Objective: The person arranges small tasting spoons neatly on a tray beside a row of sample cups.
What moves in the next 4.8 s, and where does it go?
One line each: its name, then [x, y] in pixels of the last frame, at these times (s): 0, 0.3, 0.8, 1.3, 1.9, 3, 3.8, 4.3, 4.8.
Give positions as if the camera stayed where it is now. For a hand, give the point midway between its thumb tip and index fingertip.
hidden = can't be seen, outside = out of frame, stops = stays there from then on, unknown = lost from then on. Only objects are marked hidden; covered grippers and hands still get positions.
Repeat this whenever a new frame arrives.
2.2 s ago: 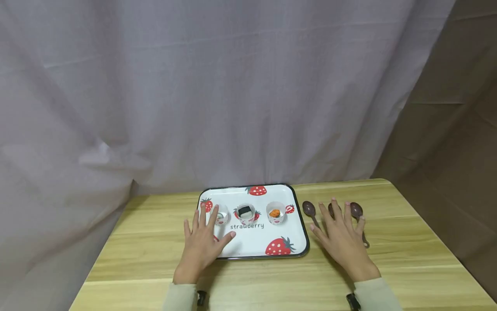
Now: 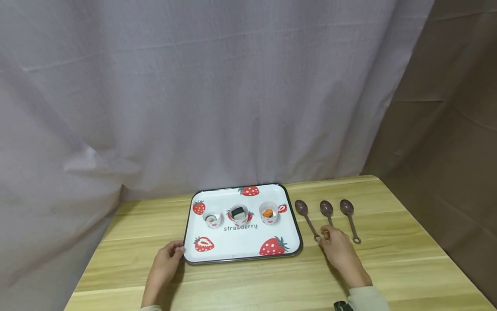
brown plastic spoon: [308, 219] [308, 219] [307, 219] [306, 220] [308, 219] [307, 219] [307, 218] [307, 217] [307, 209]
right hand: [327, 232] [326, 235] [323, 237] [322, 238] [321, 234] [318, 231] [317, 230] [317, 229] [317, 224]

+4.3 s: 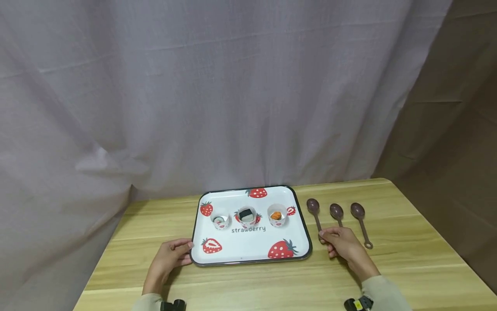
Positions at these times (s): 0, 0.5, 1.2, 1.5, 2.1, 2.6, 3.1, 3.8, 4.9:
brown plastic spoon: [317, 219] [317, 212] [308, 204] [301, 203] [286, 203] [271, 202] [255, 204] [244, 208] [235, 212]
right hand: [327, 232] [327, 228] [315, 223] [309, 223] [295, 223] [282, 222] [267, 225] [255, 230] [245, 231]

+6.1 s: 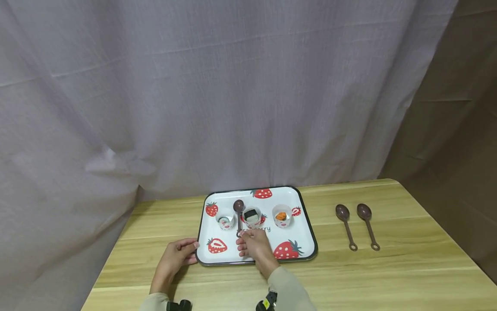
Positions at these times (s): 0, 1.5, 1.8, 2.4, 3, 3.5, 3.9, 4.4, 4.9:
right hand: [249, 233] [248, 239] [249, 237] [260, 234] [285, 230] [308, 229] [332, 227] [349, 229] [360, 237]

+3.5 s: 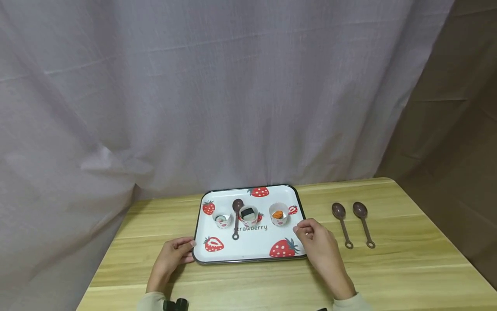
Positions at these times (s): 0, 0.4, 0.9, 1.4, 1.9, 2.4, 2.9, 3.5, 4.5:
brown plastic spoon: [343, 225] [343, 225] [343, 225] [343, 225] [342, 224] [339, 225] [342, 226] [342, 230] [331, 220]
right hand: [305, 227] [328, 226] [345, 227] [355, 236] [352, 239] [350, 243] [347, 239] [345, 243] [335, 238]

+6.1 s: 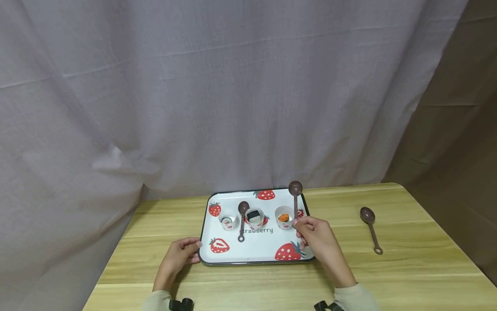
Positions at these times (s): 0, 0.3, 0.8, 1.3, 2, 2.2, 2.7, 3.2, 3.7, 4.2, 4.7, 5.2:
brown plastic spoon: [296, 203] [289, 201] [279, 203] [274, 208] [270, 215] [269, 216] [270, 219] stops
right hand: [301, 223] [296, 222] [288, 226] [283, 231] [279, 232] [278, 231] [277, 233] [277, 235] [279, 239] [280, 240] [280, 241] [290, 239]

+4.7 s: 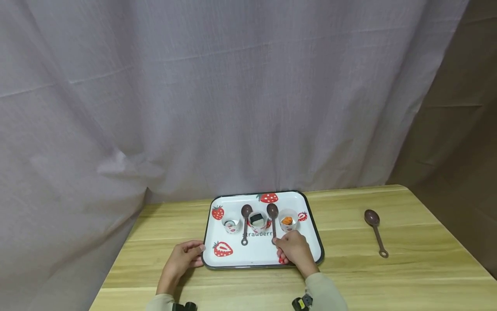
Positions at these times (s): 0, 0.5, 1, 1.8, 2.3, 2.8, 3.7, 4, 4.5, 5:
right hand: [284, 244] [293, 242] [316, 232] [378, 228] [401, 242] [395, 246] unknown

